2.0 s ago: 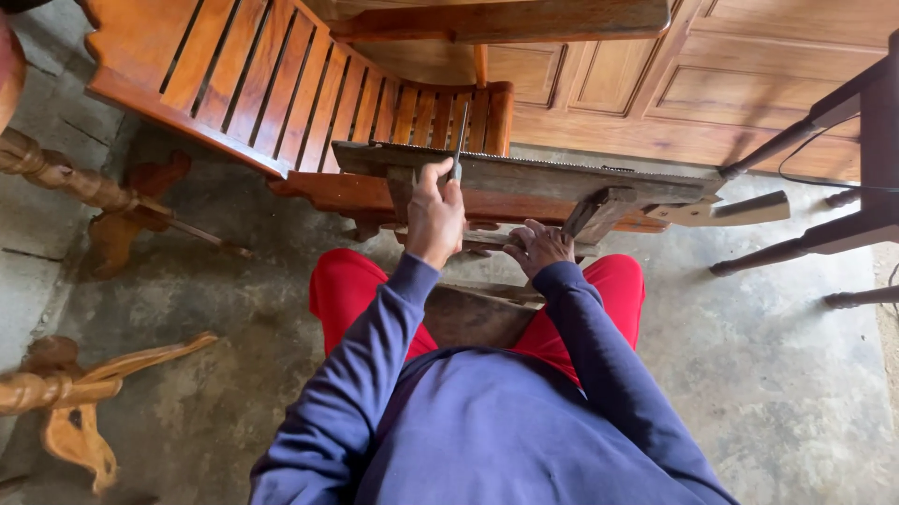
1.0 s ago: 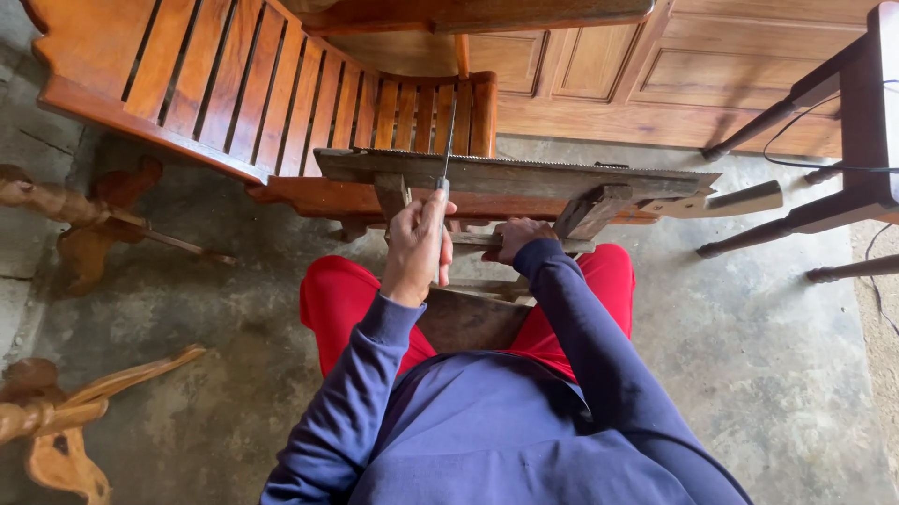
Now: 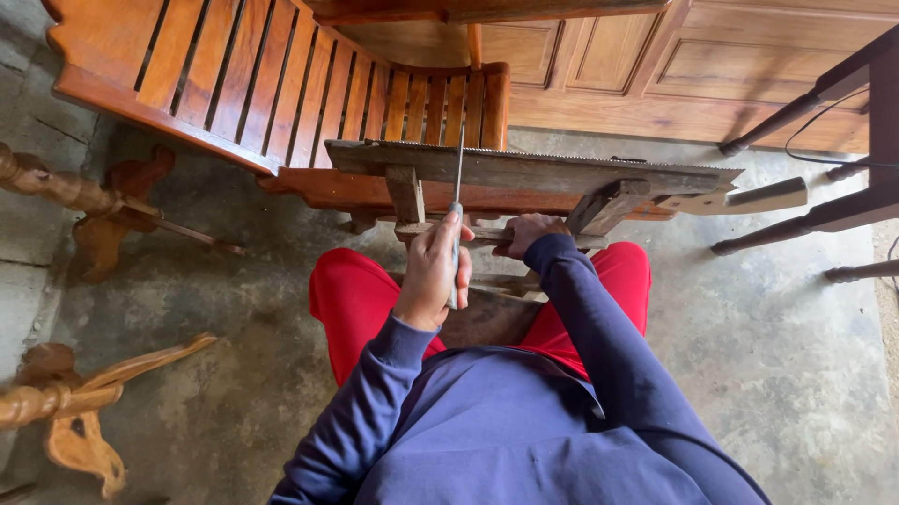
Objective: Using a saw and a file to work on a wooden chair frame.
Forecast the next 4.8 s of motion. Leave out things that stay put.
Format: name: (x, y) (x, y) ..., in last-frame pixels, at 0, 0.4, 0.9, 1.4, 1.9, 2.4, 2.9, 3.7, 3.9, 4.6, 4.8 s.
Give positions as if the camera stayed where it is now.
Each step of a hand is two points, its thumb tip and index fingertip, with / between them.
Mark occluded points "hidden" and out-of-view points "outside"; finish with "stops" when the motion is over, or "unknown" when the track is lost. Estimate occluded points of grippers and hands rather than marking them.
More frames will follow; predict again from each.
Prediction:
metal file with gray handle: (457, 210) (464, 206) (457, 208) (448, 212) (450, 219) (457, 160) (453, 217) (453, 208) (457, 169) (457, 174) (461, 155)
left hand: (449, 212)/(471, 237) (463, 211)/(479, 236) (454, 215)/(470, 241) (445, 217)/(466, 244) (442, 224)/(464, 253) (455, 166)/(471, 199) (447, 219)/(469, 247) (447, 212)/(465, 244) (453, 174)/(470, 205) (456, 181)/(472, 213) (460, 160)/(477, 193)

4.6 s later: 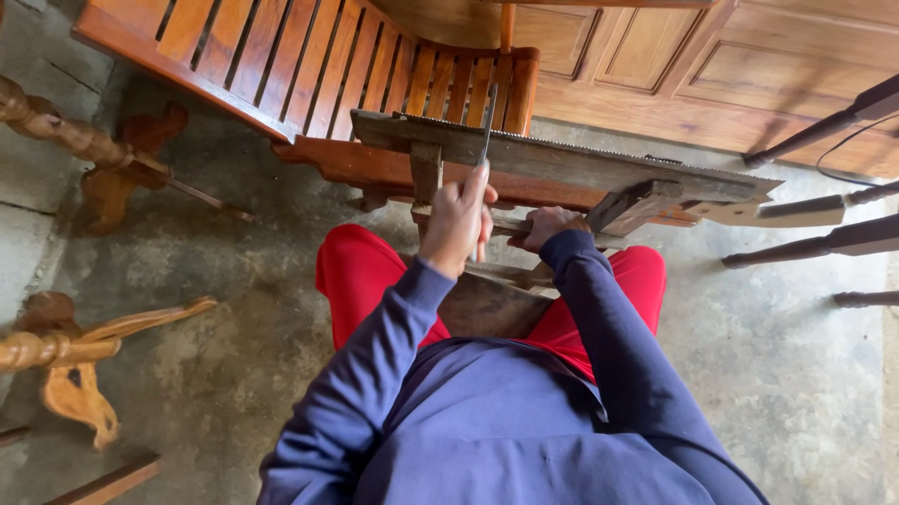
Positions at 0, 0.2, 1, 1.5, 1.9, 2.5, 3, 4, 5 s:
metal file with gray handle: (483, 161) (488, 142) (479, 185) (485, 148) (476, 183) (474, 186) (473, 196) (486, 144) (465, 267)
left hand: (481, 168)/(494, 202) (487, 146)/(501, 182) (473, 188)/(488, 222) (481, 155)/(495, 189) (471, 185)/(485, 220) (472, 185)/(486, 219) (469, 198)/(481, 233) (480, 148)/(492, 184) (458, 266)/(473, 304)

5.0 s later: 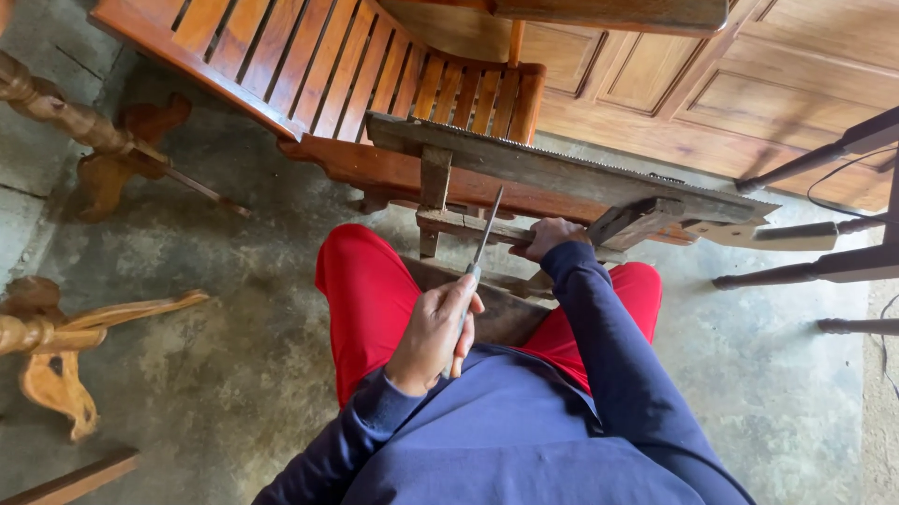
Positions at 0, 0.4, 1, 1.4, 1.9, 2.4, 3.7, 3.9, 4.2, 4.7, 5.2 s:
metal file with gray handle: (473, 272) (482, 230) (483, 218) (497, 154) (500, 140) (491, 153) (483, 203) (496, 154) (485, 194) (489, 176) (492, 171)
left hand: (467, 272)/(479, 310) (473, 237)/(491, 272) (474, 219)/(492, 256) (493, 162)/(503, 197) (495, 146)/(507, 182) (482, 156)/(494, 193) (474, 204)/(491, 238) (488, 159)/(502, 192) (476, 198)/(491, 231) (479, 184)/(493, 215) (482, 182)/(495, 217)

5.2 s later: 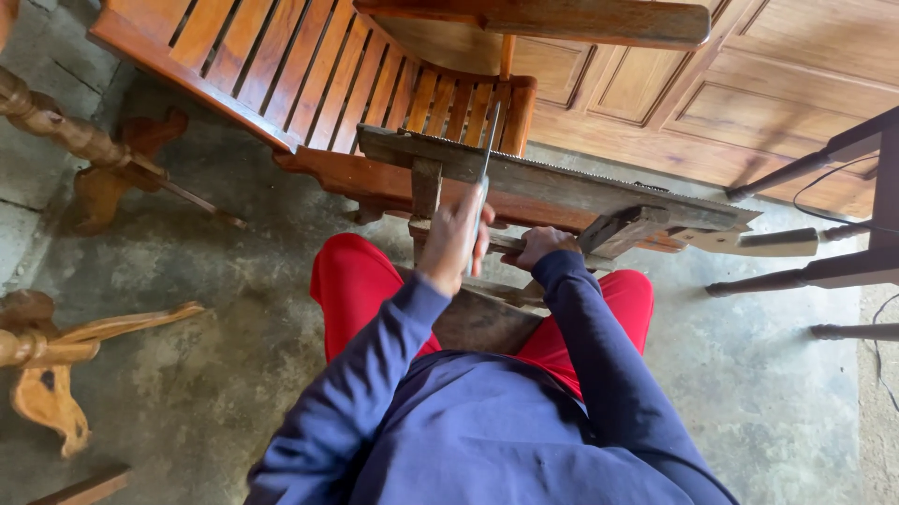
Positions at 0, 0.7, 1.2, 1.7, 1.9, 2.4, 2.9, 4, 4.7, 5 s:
metal file with gray handle: (483, 181) (469, 228) (473, 228) (472, 228) (471, 228) (468, 228) (466, 219) (465, 224) (478, 189) (478, 187)
left hand: (474, 191)/(488, 225) (454, 235)/(473, 268) (461, 233)/(480, 266) (460, 233)/(478, 266) (461, 232)/(479, 266) (460, 232)/(477, 266) (452, 225)/(470, 258) (453, 236)/(477, 254) (466, 197)/(490, 219) (467, 193)/(490, 213)

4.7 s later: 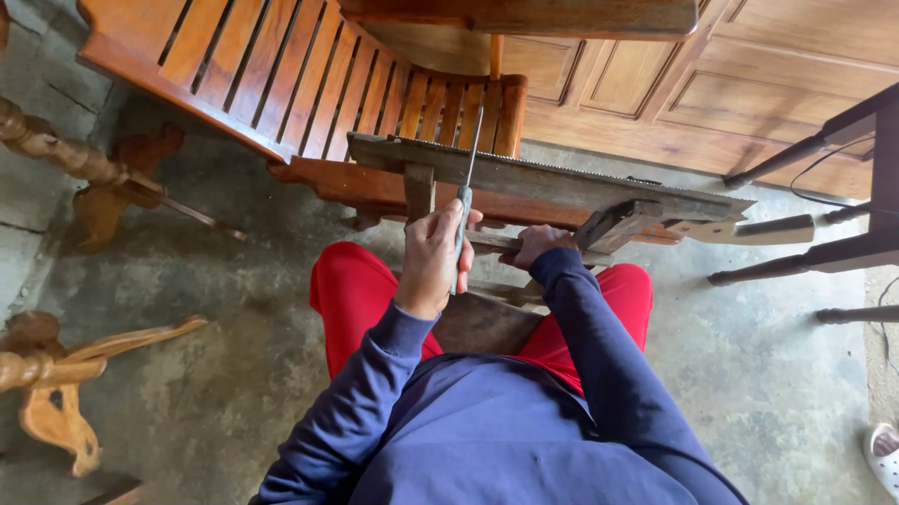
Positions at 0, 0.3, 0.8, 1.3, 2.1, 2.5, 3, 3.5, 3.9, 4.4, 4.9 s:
metal file with gray handle: (465, 192) (465, 190) (465, 212) (475, 178) (468, 215) (468, 178) (468, 192) (466, 185) (466, 176) (464, 213) (470, 165)
left hand: (453, 202)/(479, 222) (454, 197)/(479, 216) (457, 216)/(481, 235) (462, 183)/(486, 203) (460, 218)/(480, 239) (459, 180)/(480, 203) (460, 199)/(481, 220) (460, 186)/(478, 212) (457, 183)/(477, 205) (457, 217)/(477, 241) (460, 165)/(478, 187)

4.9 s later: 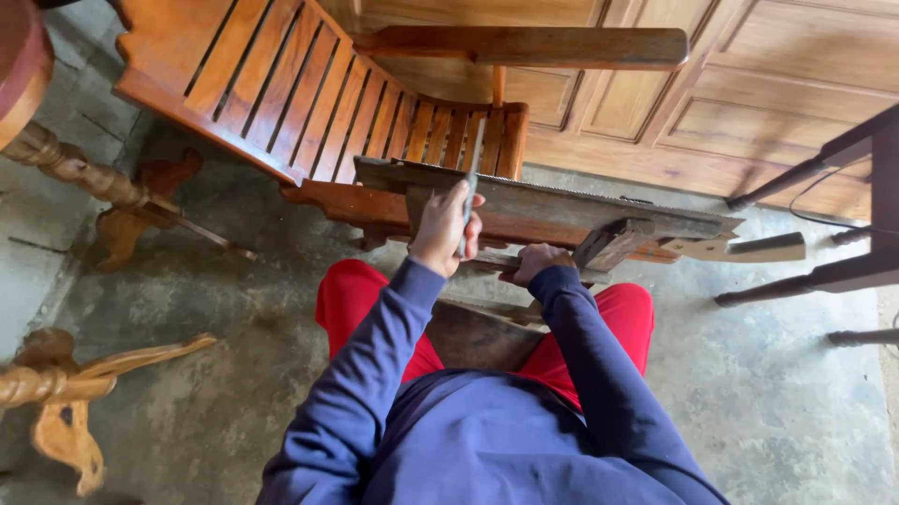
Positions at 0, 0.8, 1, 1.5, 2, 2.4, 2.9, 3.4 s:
metal file with gray handle: (471, 181) (467, 224) (467, 223) (468, 199) (468, 200) (467, 215) (471, 205) (464, 215)
left hand: (461, 181)/(478, 202) (458, 225)/(478, 248) (461, 224)/(480, 248) (457, 199)/(479, 221) (459, 201)/(480, 222) (454, 215)/(478, 236) (460, 204)/(480, 228) (457, 215)/(473, 242)

